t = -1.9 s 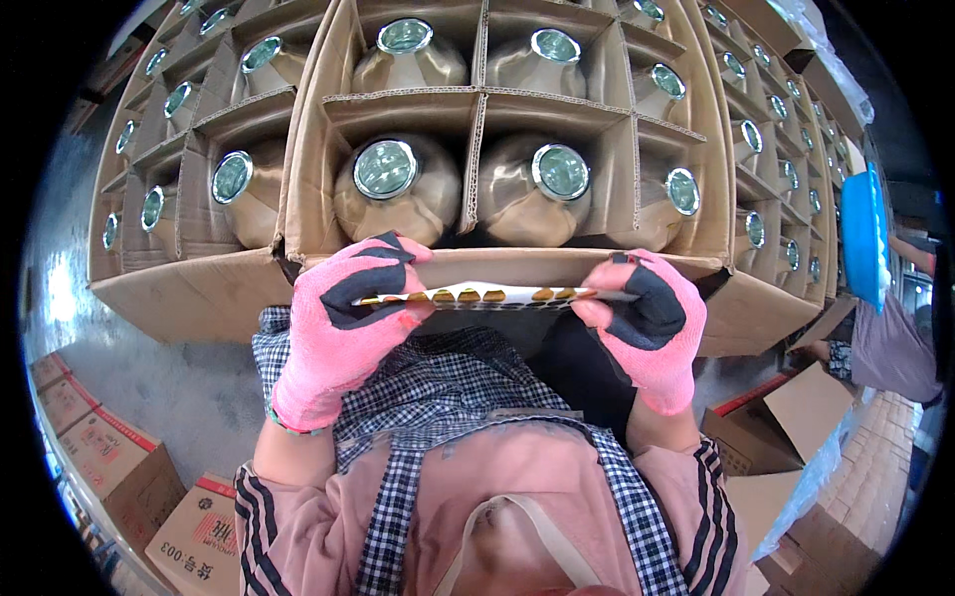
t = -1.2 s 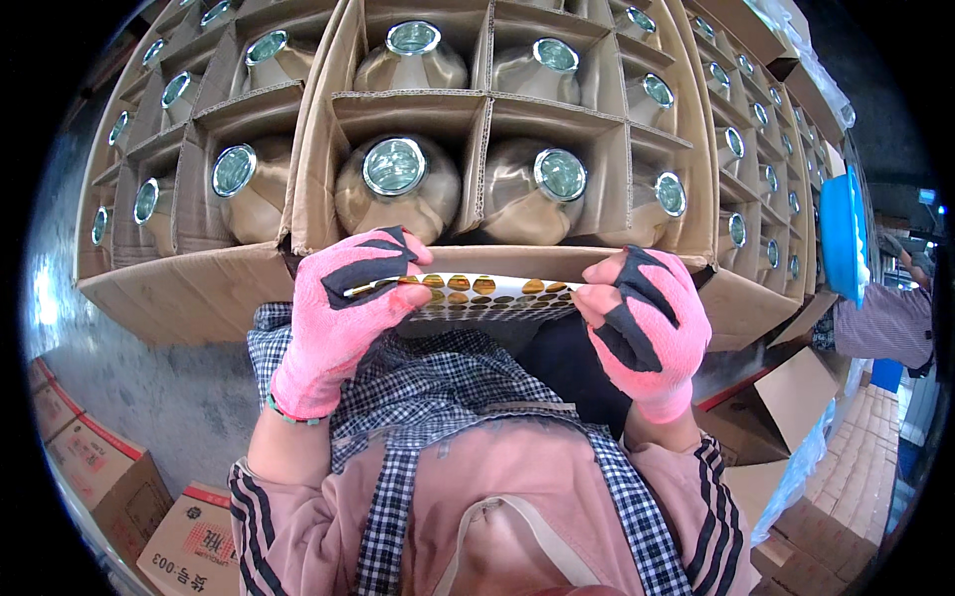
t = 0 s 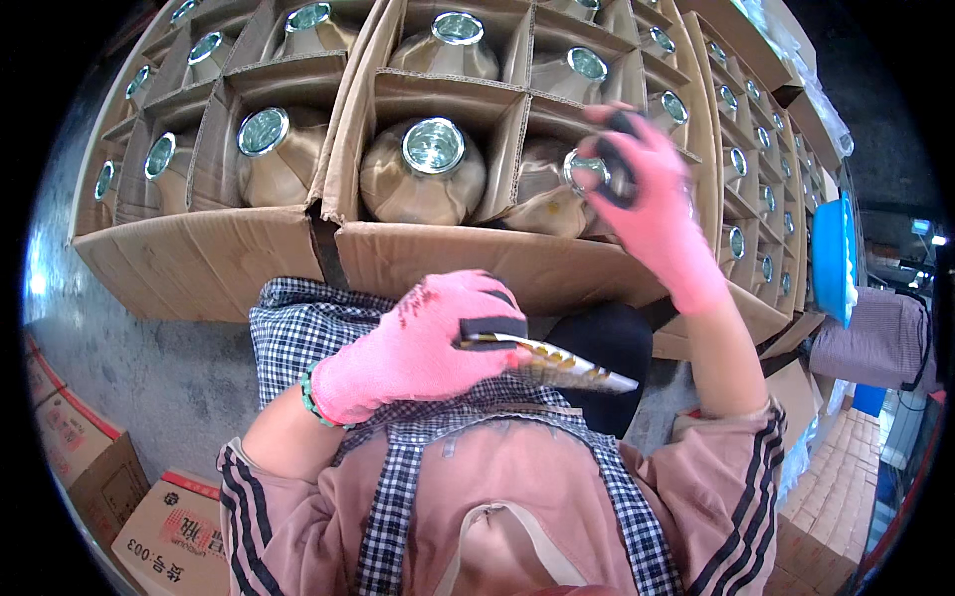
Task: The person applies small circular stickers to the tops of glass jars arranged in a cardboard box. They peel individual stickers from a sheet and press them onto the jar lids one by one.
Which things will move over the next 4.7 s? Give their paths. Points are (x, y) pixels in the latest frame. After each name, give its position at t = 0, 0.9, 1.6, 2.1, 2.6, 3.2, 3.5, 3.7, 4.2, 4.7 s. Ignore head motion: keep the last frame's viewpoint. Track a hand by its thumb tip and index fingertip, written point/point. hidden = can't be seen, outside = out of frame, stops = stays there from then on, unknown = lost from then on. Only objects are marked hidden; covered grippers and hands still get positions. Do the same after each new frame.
sheet of round gold stickers: (555, 364) (537, 298) (565, 380) (557, 357) (528, 280) (520, 271) (522, 259) (546, 279) (538, 272) (522, 264)
left hand: (515, 365)/(512, 338) (493, 306)/(492, 272) (537, 376)/(541, 350) (520, 350)/(520, 324) (493, 298)/(484, 267) (491, 288)/(482, 260) (479, 276)/(476, 252) (490, 282)/(484, 258) (490, 266)/(491, 240) (475, 265)/(476, 238)
right hand: (592, 184)/(602, 160) (635, 318)/(635, 308) (428, 197)/(424, 187) (425, 161)/(414, 123) (594, 301)/(603, 265) (616, 281)/(613, 264) (626, 264)/(624, 245) (553, 76)/(558, 59) (453, 61)/(442, 44) (538, 218)/(547, 168)

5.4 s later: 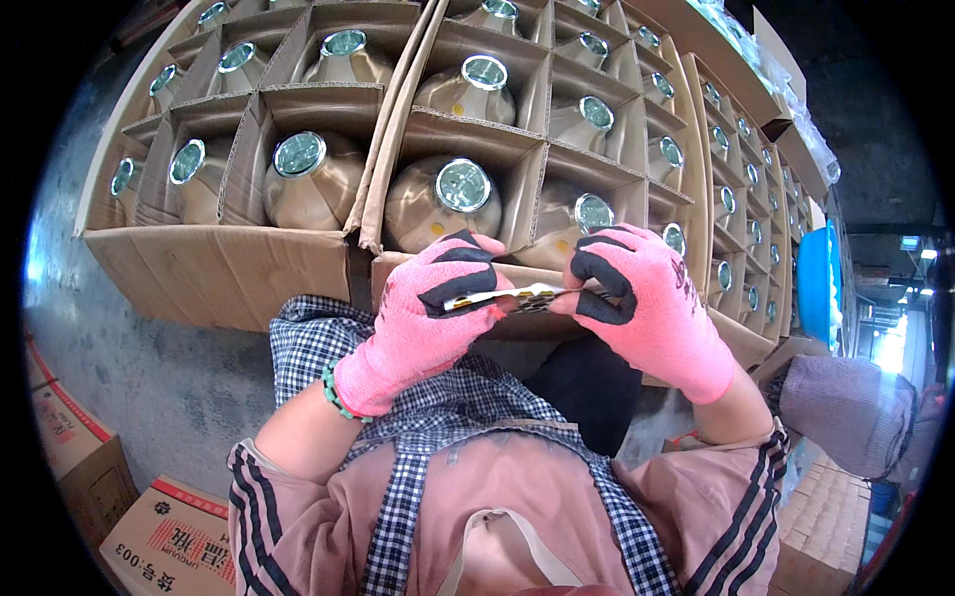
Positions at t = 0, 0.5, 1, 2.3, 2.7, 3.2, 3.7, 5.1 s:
sheet of round gold stickers: (528, 299) (526, 310) (528, 304) (557, 305) (525, 293) (530, 298) (527, 296) (712, 259)
left hand: (508, 317)/(504, 291) (494, 319)/(493, 294) (493, 318)/(493, 296) (500, 307)/(498, 290) (504, 307)/(499, 290) (512, 320)/(511, 296) (502, 309)/(505, 287) (684, 238)/(695, 212)
right hand: (571, 301)/(589, 285) (571, 313)/(593, 294) (579, 312)/(581, 286) (605, 107)/(614, 95) (557, 309)/(573, 290) (568, 309)/(584, 291) (581, 317)/(580, 290) (722, 268)/(741, 233)

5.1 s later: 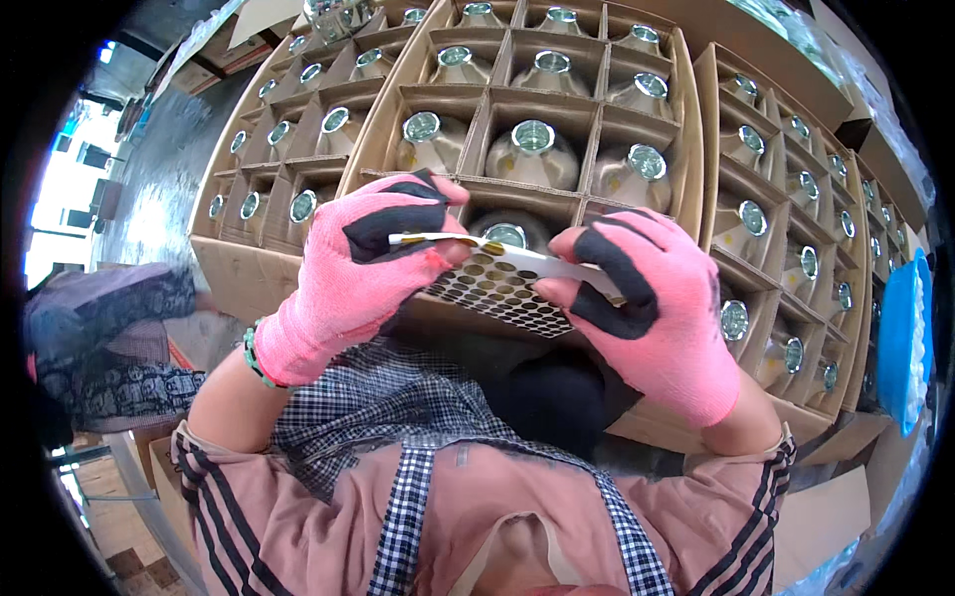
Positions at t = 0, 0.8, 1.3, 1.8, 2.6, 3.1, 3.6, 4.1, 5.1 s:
sheet of round gold stickers: (504, 283) (429, 257) (391, 266) (387, 270) (463, 301) (464, 309) (467, 309) (466, 308) (420, 266)
left hand: (454, 262)/(460, 233) (399, 266)/(410, 233) (367, 276)/(376, 236) (363, 278)/(380, 258) (432, 268)/(439, 262) (441, 273)/(447, 268) (443, 270)/(448, 262) (445, 269)/(452, 261) (409, 249)/(424, 234)
right hand: (553, 296)/(568, 246) (464, 261)/(471, 238) (428, 275)/(420, 244) (433, 279)/(412, 245) (648, 102)/(656, 95) (644, 101)/(646, 82) (636, 111)/(642, 91) (645, 89)/(642, 72) (468, 266)/(440, 241)

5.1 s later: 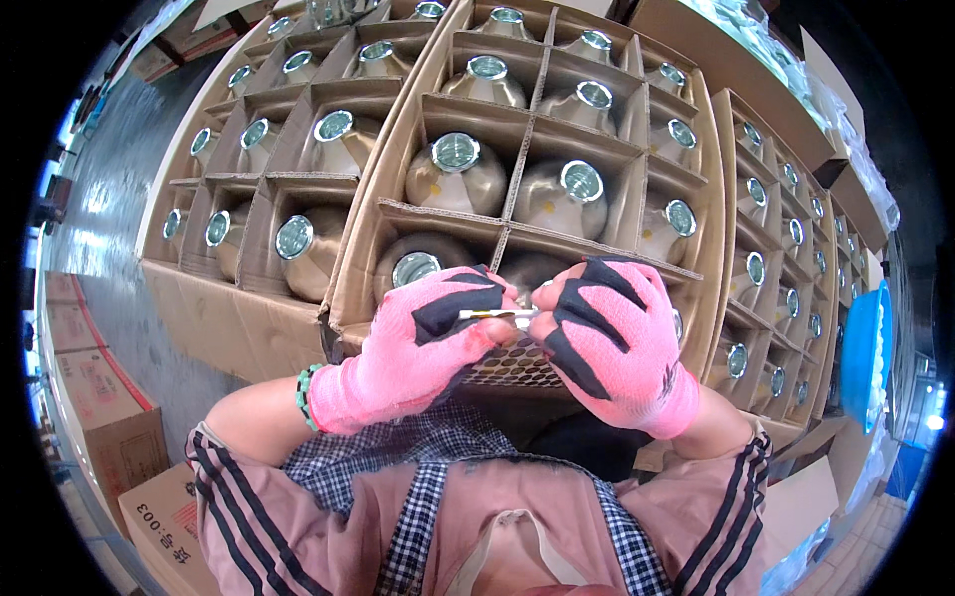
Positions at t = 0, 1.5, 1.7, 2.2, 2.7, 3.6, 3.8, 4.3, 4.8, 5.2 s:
sheet of round gold stickers: (515, 350) (530, 355) (538, 358) (538, 358) (521, 348) (554, 321) (559, 317) (550, 319) (534, 337) (535, 347)
left hand: (503, 331)/(508, 306) (493, 315)/(501, 305) (496, 315)/(504, 305) (498, 313)/(504, 305) (494, 310)/(505, 295) (491, 290)/(497, 304) (499, 290)/(502, 305) (497, 293)/(505, 305) (492, 298)/(500, 289) (515, 326)/(511, 296)
right hand: (565, 348)/(551, 328) (591, 75)/(589, 64) (615, 111)/(615, 118) (558, 193)/(565, 173) (525, 302)/(514, 282) (519, 166)/(512, 144) (481, 71)/(485, 54) (473, 85)/(459, 73) (505, 270)/(515, 242) (541, 316)/(548, 296)

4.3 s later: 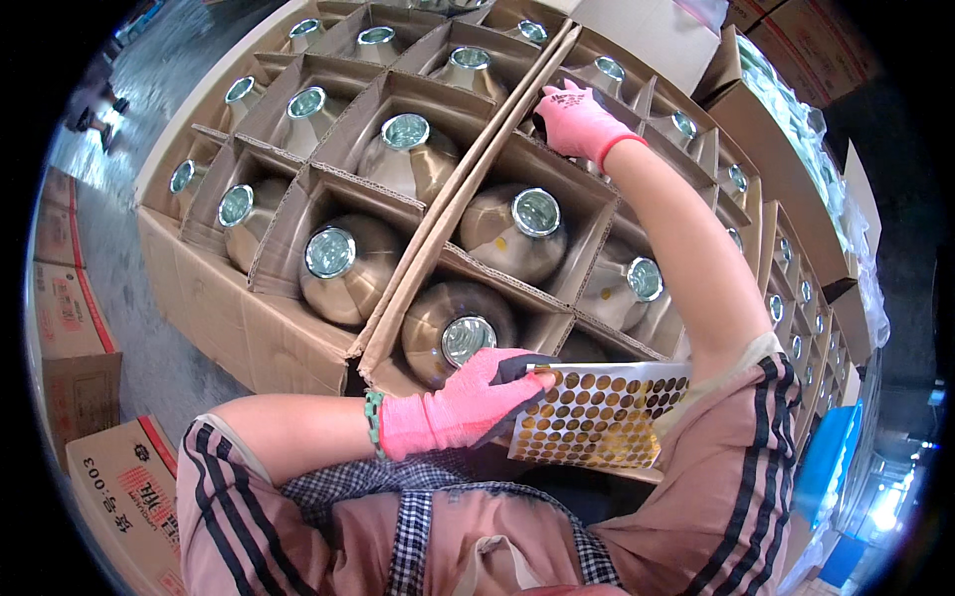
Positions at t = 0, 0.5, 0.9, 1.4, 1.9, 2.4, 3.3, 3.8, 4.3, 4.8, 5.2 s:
sheet of round gold stickers: (594, 414) (578, 431) (584, 446) (584, 447) (594, 445) (590, 426) (597, 449) (594, 439) (642, 423) (654, 436) (649, 442)
left hand: (551, 379)/(549, 387) (544, 382)/(548, 370) (570, 422)/(571, 392) (572, 413)/(579, 396) (578, 422)/(586, 393) (554, 403)/(557, 373) (546, 441)/(573, 420) (548, 417)/(556, 383) (597, 394)/(600, 352) (559, 405)/(569, 295) (536, 405)/(580, 386)
right hand: (556, 132)/(543, 113) (575, 367)/(590, 341) (600, 421)/(611, 404) (605, 427)/(616, 411) (622, 411)/(624, 404) (725, 289)/(740, 265) (718, 173)/(719, 159) (745, 346)/(768, 298) (687, 440)/(700, 412) (711, 446)/(762, 406) (681, 467)/(717, 442)

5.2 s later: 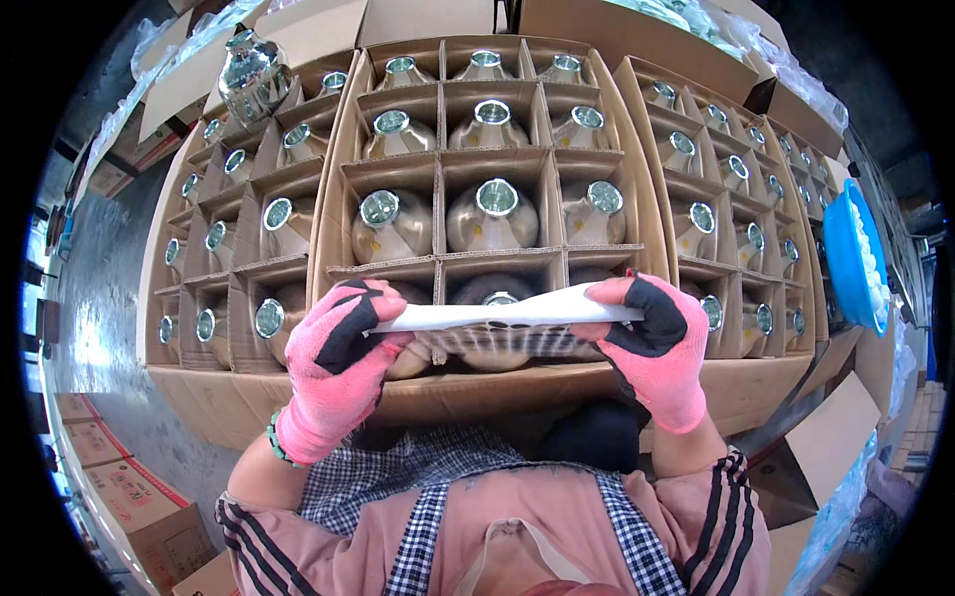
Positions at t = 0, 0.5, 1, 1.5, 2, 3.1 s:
sheet of round gold stickers: (504, 323) (491, 350) (478, 329) (481, 322) (469, 300) (340, 400)
left hand: (394, 340)/(396, 306) (411, 358)/(411, 337) (382, 339)/(383, 322) (376, 331)/(380, 317) (383, 309)/(383, 302) (272, 381)/(287, 393)
right hand: (578, 334)/(589, 288) (583, 353)/(578, 322) (565, 342)/(569, 312) (568, 311)/(582, 276) (569, 298)/(570, 269) (488, 77)/(486, 67)

